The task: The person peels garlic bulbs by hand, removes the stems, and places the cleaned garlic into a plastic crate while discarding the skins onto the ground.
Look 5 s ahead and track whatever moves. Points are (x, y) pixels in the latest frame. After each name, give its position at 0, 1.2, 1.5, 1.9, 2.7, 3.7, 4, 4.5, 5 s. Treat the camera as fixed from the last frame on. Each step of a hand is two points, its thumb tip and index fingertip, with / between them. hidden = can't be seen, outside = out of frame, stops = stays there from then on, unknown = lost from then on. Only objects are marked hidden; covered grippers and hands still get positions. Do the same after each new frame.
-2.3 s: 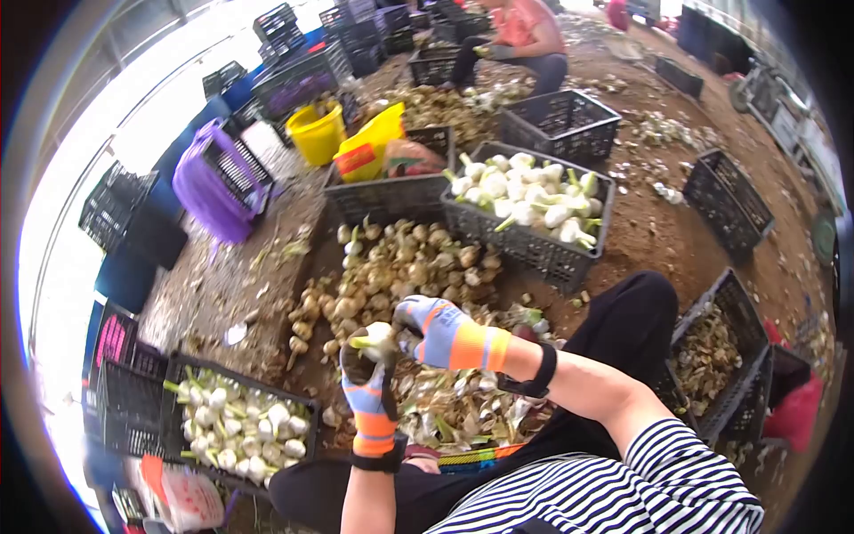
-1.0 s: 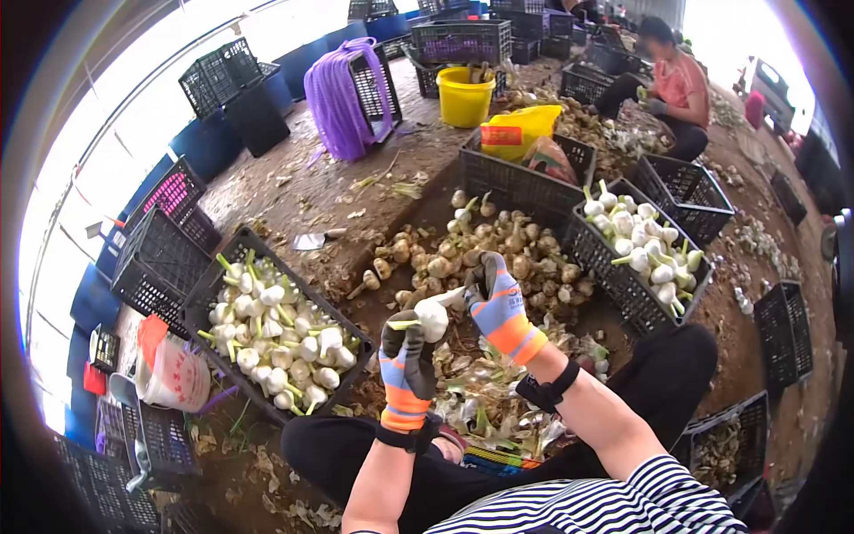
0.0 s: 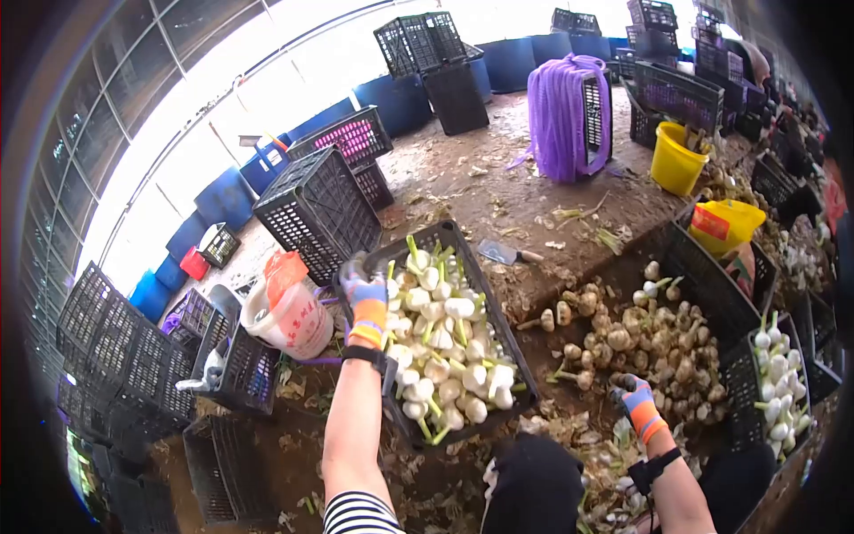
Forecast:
empty black plastic crate: (318, 214) (380, 187) (432, 199) (433, 198) (560, 203) stops
garlic bulb with stem: hidden hidden hidden hidden (628, 325) (748, 402) (755, 451) (697, 459) (658, 450)
left hand: (381, 264)/(357, 253) (366, 165)/(340, 142) (417, 191)/(397, 163) (441, 204)/(440, 177) (560, 205)/(572, 198) (731, 427)/(761, 373) (733, 472)/(771, 422) (699, 468)/(695, 440) (660, 466)/(660, 444)
right hand: (613, 391)/(613, 379) (606, 355)/(607, 346) (625, 369)/(626, 362) (622, 361)/(622, 355) (630, 333)/(635, 318) (761, 403)/(760, 378) (766, 462)/(770, 433) (704, 474)/(711, 453) (698, 440)/(695, 435)

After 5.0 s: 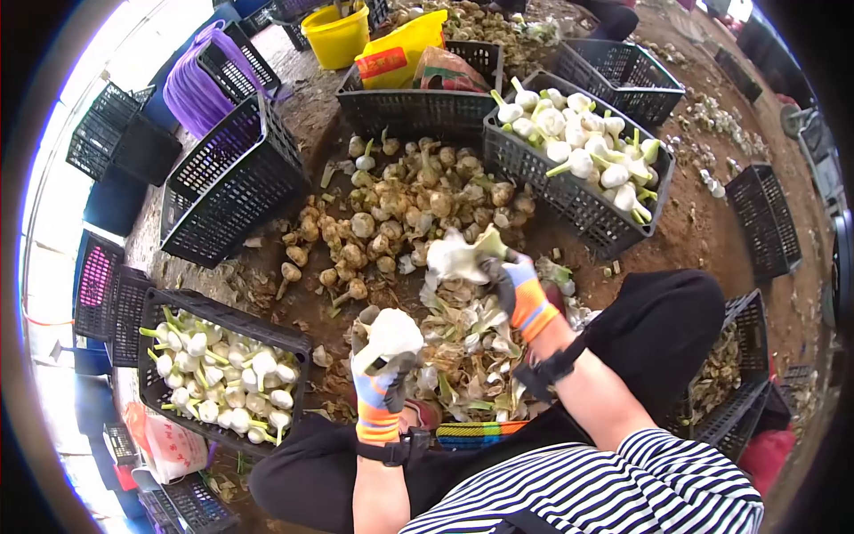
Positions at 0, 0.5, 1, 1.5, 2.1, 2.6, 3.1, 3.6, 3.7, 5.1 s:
garlic bulb with stem: (392, 335) (407, 346) (408, 328) (387, 334) (387, 332) (349, 326) hidden hidden hidden hidden
garlic bulb with stem: hidden hidden hidden hidden hidden hidden (431, 211) (363, 306) (370, 319) (368, 329)
left hand: (408, 350)/(394, 326) (443, 357)/(389, 306) (375, 345)/(368, 328) (386, 343)/(364, 321) (375, 342)/(367, 330) (313, 327)/(323, 311) (317, 276)/(330, 262) (383, 326)/(341, 294) (395, 333)/(350, 306) (390, 352)/(350, 328)
right hand: (470, 273)/(468, 267) (428, 338)/(428, 325) (430, 306)/(425, 298) (416, 312)/(414, 288) (411, 330)/(405, 299) (456, 282)/(457, 264) (425, 217)/(432, 193) (373, 294)/(369, 272) (371, 305)/(366, 282) (389, 326)/(376, 302)

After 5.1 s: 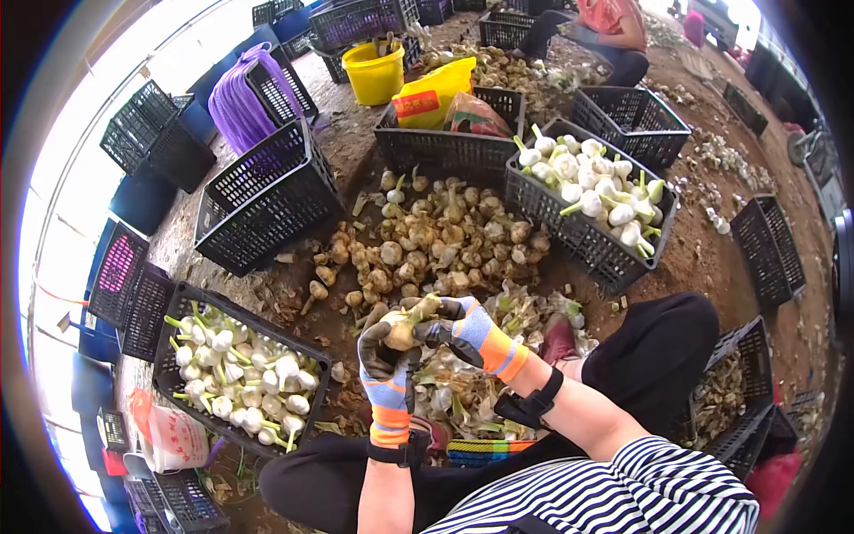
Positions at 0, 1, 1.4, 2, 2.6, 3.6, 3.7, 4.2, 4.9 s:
garlic bulb with stem: (402, 328) (404, 344) (405, 346) (380, 342) (373, 328) (278, 223) (243, 164) (265, 166) hidden
garlic bulb with stem: hidden hidden hidden hidden hidden hidden (420, 224) (398, 279) (411, 317)
left hand: (419, 350)/(387, 326) (413, 356)/(388, 320) (433, 357)/(395, 316) (379, 343)/(365, 328) (365, 335)/(361, 320) (263, 252)/(279, 235) (245, 228)/(257, 210) (413, 297)/(376, 265) (426, 334)/(387, 298)
right hand: (420, 327)/(410, 308) (457, 297)/(453, 287) (437, 348)/(430, 332) (408, 348)/(410, 335) (397, 329)/(400, 322) (419, 235)/(439, 224) (414, 226)/(433, 216) (402, 265)/(402, 261) (420, 303)/(412, 279)

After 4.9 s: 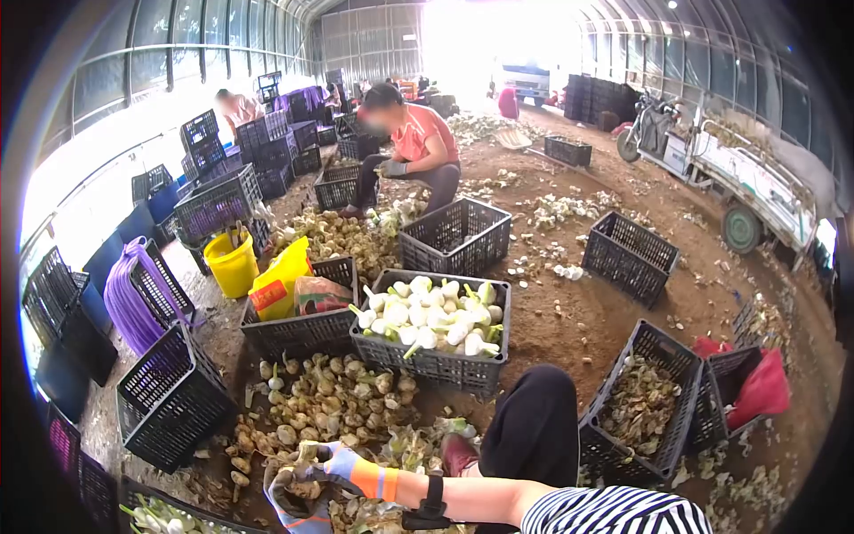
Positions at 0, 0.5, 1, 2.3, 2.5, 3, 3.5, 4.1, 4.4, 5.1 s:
garlic bulb with stem: (302, 481) (313, 487) (321, 499) (322, 513) (311, 506) (285, 508) (279, 503) (281, 511) (286, 516) (161, 390)
left hand: (318, 490)/(279, 471) (323, 499)/(284, 478) (288, 499)/(306, 482) (339, 514)/(292, 485) (321, 509)/(283, 490) (255, 516)/(255, 499) (273, 500)/(267, 494) (249, 518)/(248, 502) (253, 506)/(259, 500) (256, 472)/(266, 468)
right hand: (303, 469)/(292, 454) (324, 478)/(310, 467) (321, 489)/(313, 478) (328, 502)/(319, 491) (318, 495)/(311, 484) (344, 480)/(338, 470) (289, 494)/(294, 491) (333, 483)/(319, 469) (330, 464)/(326, 450) (277, 456)/(267, 438)

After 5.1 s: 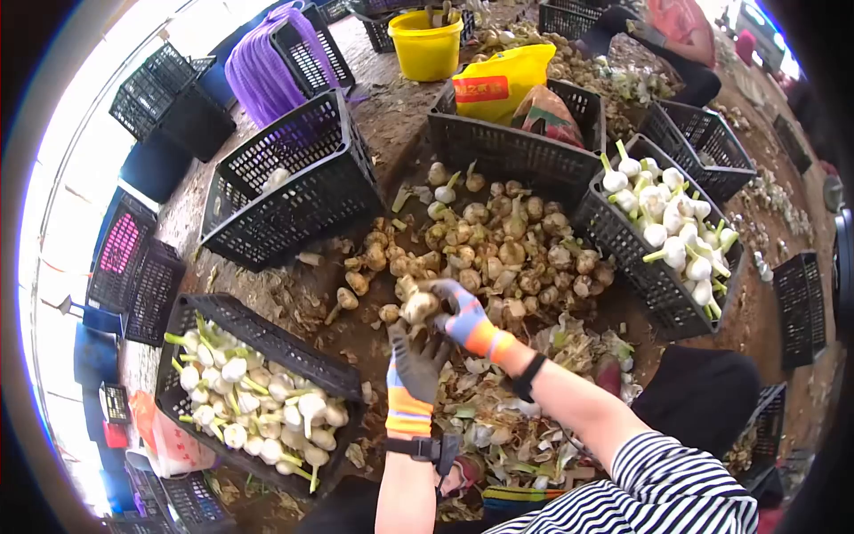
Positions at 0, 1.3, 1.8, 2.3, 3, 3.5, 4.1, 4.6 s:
garlic bulb with stem: (419, 306) (453, 450) (458, 452) (467, 451) (456, 467) (456, 470) (436, 463) (446, 465)
left hand: (393, 334)/(405, 323) (492, 453)/(431, 443) (493, 447)/(434, 441) (454, 478)/(439, 430) (476, 493)/(429, 434) (494, 467)/(439, 440) (432, 479)/(410, 438) (475, 469)/(435, 449)
right hand: (435, 316)/(429, 285) (479, 445)/(468, 418) (473, 460)/(459, 433) (494, 447)/(486, 429) (526, 387)/(514, 369) (491, 467)/(483, 443) (484, 433)/(483, 404) (483, 465)/(480, 446)

